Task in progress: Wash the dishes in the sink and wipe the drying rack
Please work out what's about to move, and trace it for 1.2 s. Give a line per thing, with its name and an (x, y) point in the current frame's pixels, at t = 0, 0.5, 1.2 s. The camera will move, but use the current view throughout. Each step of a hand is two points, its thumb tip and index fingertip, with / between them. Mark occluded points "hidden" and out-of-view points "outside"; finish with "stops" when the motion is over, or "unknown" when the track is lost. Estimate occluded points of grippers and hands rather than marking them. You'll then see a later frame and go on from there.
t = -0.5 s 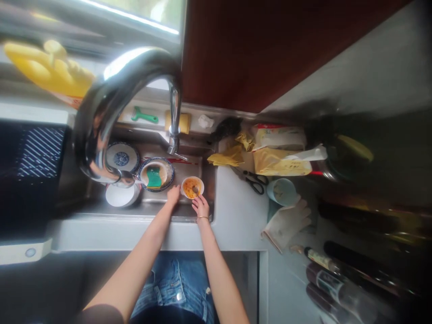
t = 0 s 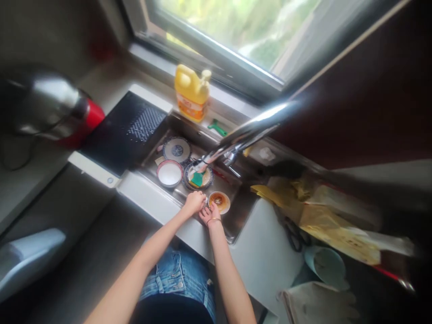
crumpled white tissue: (205, 202) (172, 192) outside
left hand: (203, 202)/(204, 203) (170, 204)/(171, 203) outside
right hand: (211, 203)/(209, 205) (178, 191)/(179, 186) (12, 260)/(17, 256)

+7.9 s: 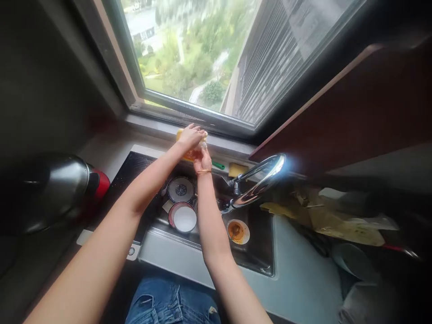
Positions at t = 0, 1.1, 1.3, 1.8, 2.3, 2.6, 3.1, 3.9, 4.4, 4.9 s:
white wiping tissue: (203, 145) (126, 220) (136, 197) (112, 216) (106, 211) (104, 221) (101, 221) (106, 223) (99, 222) (153, 190)
left hand: (199, 139)/(208, 134) (118, 233)/(117, 218) (107, 230)/(110, 217) (92, 226)/(95, 222) (91, 227)/(96, 224) (92, 230)/(97, 225) (93, 230)/(96, 228) (93, 230)/(97, 229) stops
right hand: (200, 145)/(199, 140) (132, 215)/(127, 219) (133, 206)/(130, 209) (117, 216)/(114, 218) (106, 219)/(102, 221) (103, 227)/(99, 231) (102, 226)/(98, 230) (108, 226)/(107, 229) (102, 228)/(99, 232) (152, 200)/(148, 200)

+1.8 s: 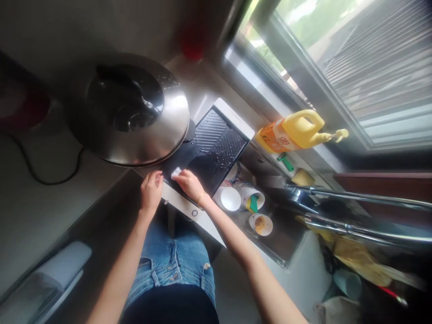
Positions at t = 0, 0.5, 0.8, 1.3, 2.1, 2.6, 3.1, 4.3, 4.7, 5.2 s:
white wiping tissue: (176, 172) (169, 164) (167, 174) (164, 172) (169, 177) (161, 173) (222, 162) (187, 145) (166, 172) (183, 186)
left hand: (161, 177)/(163, 173) (155, 175)/(158, 173) (154, 177)/(157, 173) (154, 177)/(154, 176) stops
right hand: (183, 175)/(177, 175) (169, 172)/(162, 172) (166, 179)/(160, 181) (164, 178)/(158, 180) (173, 182)/(168, 183) (165, 181)/(160, 182) (217, 173)/(211, 170) (188, 152)/(181, 149) (170, 180)/(162, 177) (186, 192)/(177, 192)

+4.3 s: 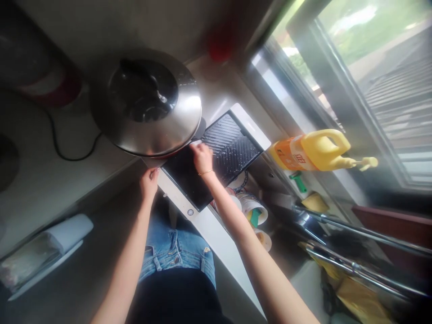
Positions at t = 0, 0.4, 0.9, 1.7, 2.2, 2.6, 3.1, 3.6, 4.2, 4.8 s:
white wiping tissue: (196, 144) (171, 167) (185, 183) (224, 175) (197, 199) (214, 183) (232, 148) (219, 121) (231, 113) (233, 118)
left hand: (157, 170)/(158, 170) (157, 170)/(159, 170) (157, 169)/(158, 170) (156, 169)/(157, 167) (155, 168)/(158, 166) (155, 168)/(157, 166) (189, 169)/(183, 156) (190, 179)/(175, 160) (191, 179)/(174, 158) (190, 178)/(177, 156)
right hand: (196, 151)/(189, 147) (173, 175)/(166, 171) (186, 189)/(178, 188) (223, 183)/(215, 183) (197, 204)/(194, 206) (217, 187)/(213, 188) (230, 154)/(225, 148) (217, 125)/(213, 125) (230, 117)/(226, 116) (236, 123)/(232, 122)

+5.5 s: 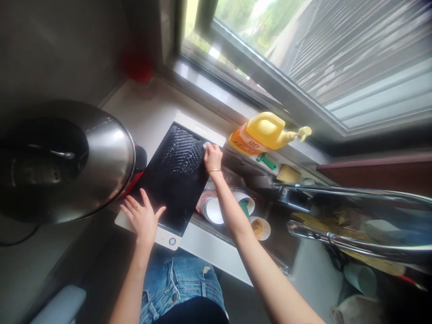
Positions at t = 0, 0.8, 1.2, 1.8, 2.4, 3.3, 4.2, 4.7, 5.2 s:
white wiping tissue: (207, 146) (207, 163) (206, 161) (202, 168) (201, 166) (159, 156) (177, 130) (175, 126) (212, 152)
right hand: (205, 151)/(202, 149) (207, 162)/(205, 162) (207, 162)/(203, 161) (202, 168)/(198, 167) (205, 166)/(202, 166) (165, 155)/(163, 154) (178, 131)/(176, 131) (176, 129)/(173, 128) (215, 153)/(213, 154)

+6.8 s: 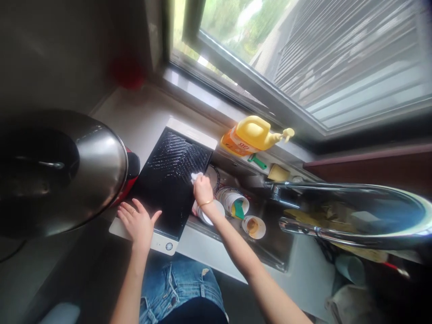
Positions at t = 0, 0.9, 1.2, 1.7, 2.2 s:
white wiping tissue: (196, 177) (185, 204) (195, 183) (193, 182) (198, 174)
right hand: (199, 181)/(196, 177) (187, 205)/(187, 198) (195, 182)/(196, 185) (191, 181)/(193, 185) (198, 175)/(201, 179)

